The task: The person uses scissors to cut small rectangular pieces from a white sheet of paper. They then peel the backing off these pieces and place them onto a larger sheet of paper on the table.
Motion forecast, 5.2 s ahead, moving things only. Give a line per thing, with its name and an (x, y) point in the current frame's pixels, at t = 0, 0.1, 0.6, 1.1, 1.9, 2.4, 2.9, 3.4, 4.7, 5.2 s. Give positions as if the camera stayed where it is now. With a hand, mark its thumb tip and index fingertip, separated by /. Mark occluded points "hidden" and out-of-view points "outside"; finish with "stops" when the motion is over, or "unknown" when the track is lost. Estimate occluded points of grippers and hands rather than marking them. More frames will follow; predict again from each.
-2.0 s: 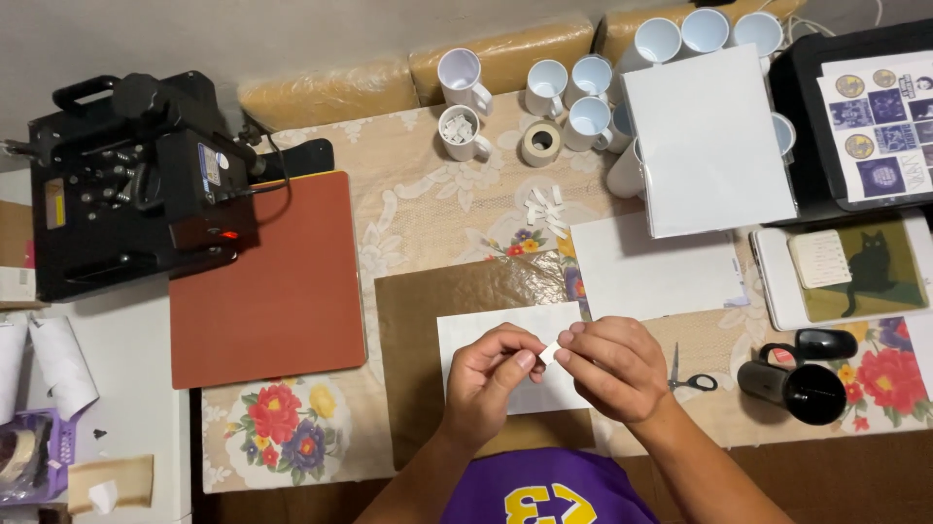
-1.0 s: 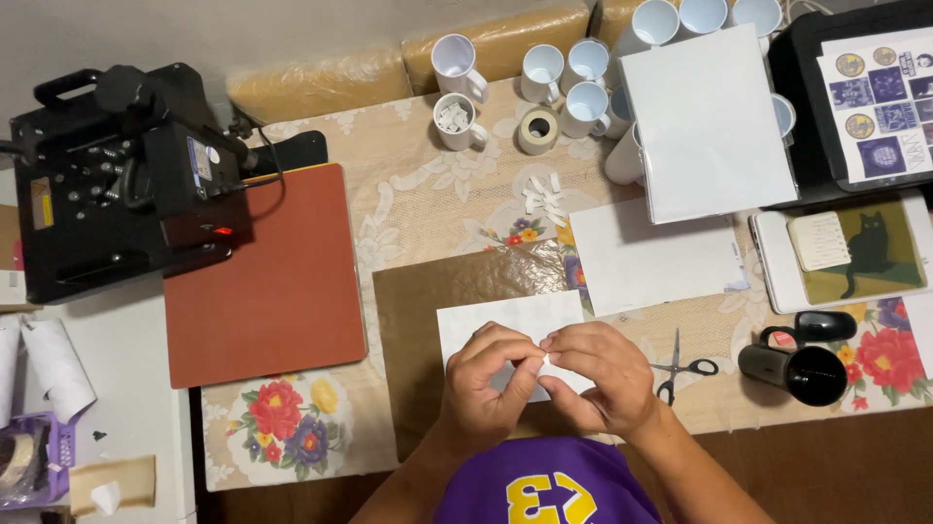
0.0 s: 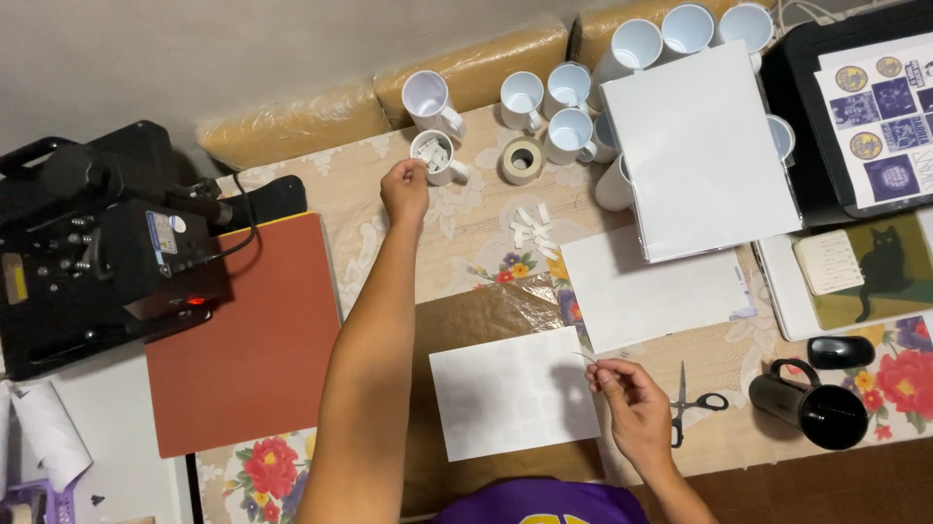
small white piece of adhesive tape: (585, 358) (583, 358) (593, 336) (581, 324) (515, 392) (465, 374) (462, 373) (459, 365) (465, 348) hidden
left hand: (419, 167)/(424, 163) (417, 167)/(422, 168) (472, 324)/(470, 335) (511, 391)/(510, 401) (507, 392)/(504, 383) (467, 379)/(461, 370) (465, 386)/(461, 370) (465, 371)/(462, 358) (465, 357)/(463, 345) (467, 361)/(468, 353)
right hand: (603, 378)/(597, 365) (597, 378)/(592, 365) (607, 343)/(605, 335) (586, 339)/(588, 332) (524, 403)/(522, 398) (511, 377)/(510, 347) (502, 393)/(494, 342) (493, 376)/(486, 348) stops

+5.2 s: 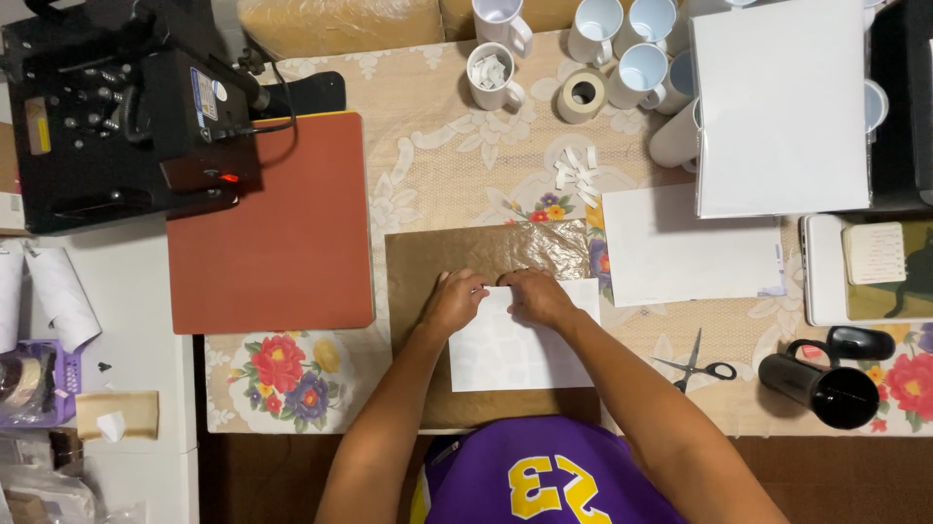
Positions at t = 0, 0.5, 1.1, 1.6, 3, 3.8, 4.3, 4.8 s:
white sheet with faint printed designs: (525, 336) (527, 336) (527, 336) (529, 325) (519, 285) (518, 303) (519, 311) (511, 305)
left hand: (486, 294)/(488, 286) (486, 296)/(485, 291) (492, 303)/(489, 303) (483, 295)/(481, 297) (479, 318)/(470, 319) (474, 333)/(464, 329) (480, 348)/(470, 338) (480, 307)/(475, 296)
right hand: (507, 313)/(499, 286) (511, 311)/(506, 289) (510, 312)/(505, 291) (532, 289)/(533, 257) (575, 334)/(578, 325) (558, 367)/(565, 352) (569, 343)/(573, 330) (571, 340)/(575, 324)

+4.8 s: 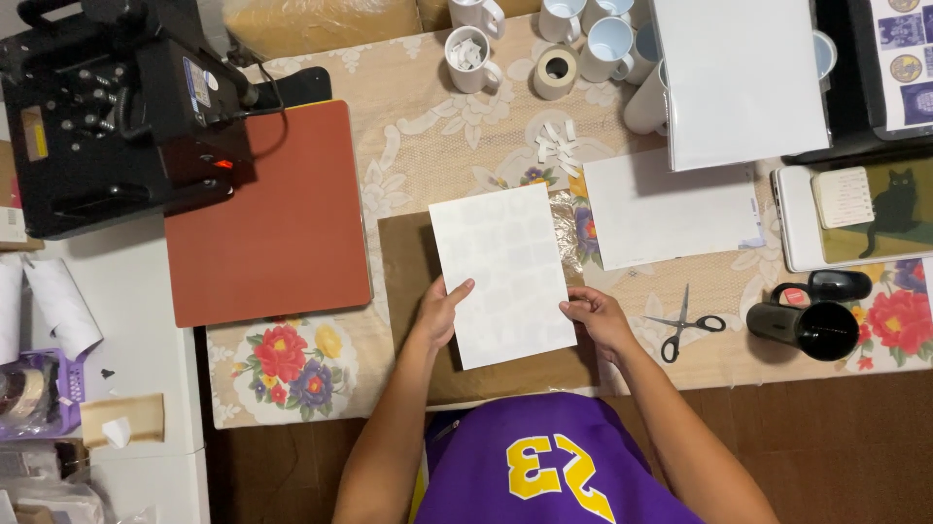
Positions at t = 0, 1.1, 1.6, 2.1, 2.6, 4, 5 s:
white sheet with faint printed designs: (503, 275) (520, 250) (516, 248) (519, 254) (504, 242) (524, 319) (522, 315)
left hand: (473, 277)/(467, 268) (414, 234)/(468, 221) (441, 232)/(444, 233) (442, 227)/(447, 225) (420, 229)/(421, 231) (486, 290)/(454, 279) (486, 266)/(472, 260)
right hand: (564, 305)/(566, 291) (600, 272)/(595, 269) (603, 278)/(598, 275) (601, 283)/(596, 280) (588, 283)/(586, 266) (512, 261)/(502, 253) (555, 170)/(560, 169)

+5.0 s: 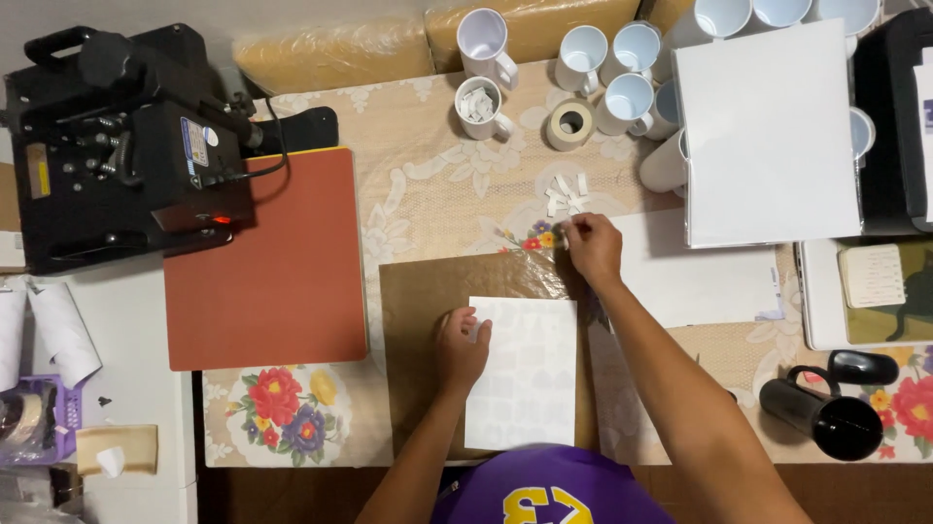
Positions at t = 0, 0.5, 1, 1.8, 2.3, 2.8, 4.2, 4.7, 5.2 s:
small white piece of adhesive tape: (563, 224) (523, 366) (516, 422) (520, 433) (554, 371) (606, 323) (519, 321) (515, 324) (534, 299)
left hand: (488, 323)/(474, 313) (517, 350)/(523, 356) (507, 413)/(512, 419) (517, 426)/(522, 430) (531, 373)/(535, 373) (469, 121)/(474, 119) (521, 336)/(522, 312) (511, 338)/(516, 318) (537, 311)/(535, 291)
right hand: (565, 225)/(571, 224) (527, 374)/(529, 367) (527, 439)/(535, 443) (520, 463)/(528, 447) (579, 373)/(574, 370) (622, 333)/(620, 324) (563, 337)/(586, 317) (559, 320)/(569, 317) (551, 318)/(556, 299)

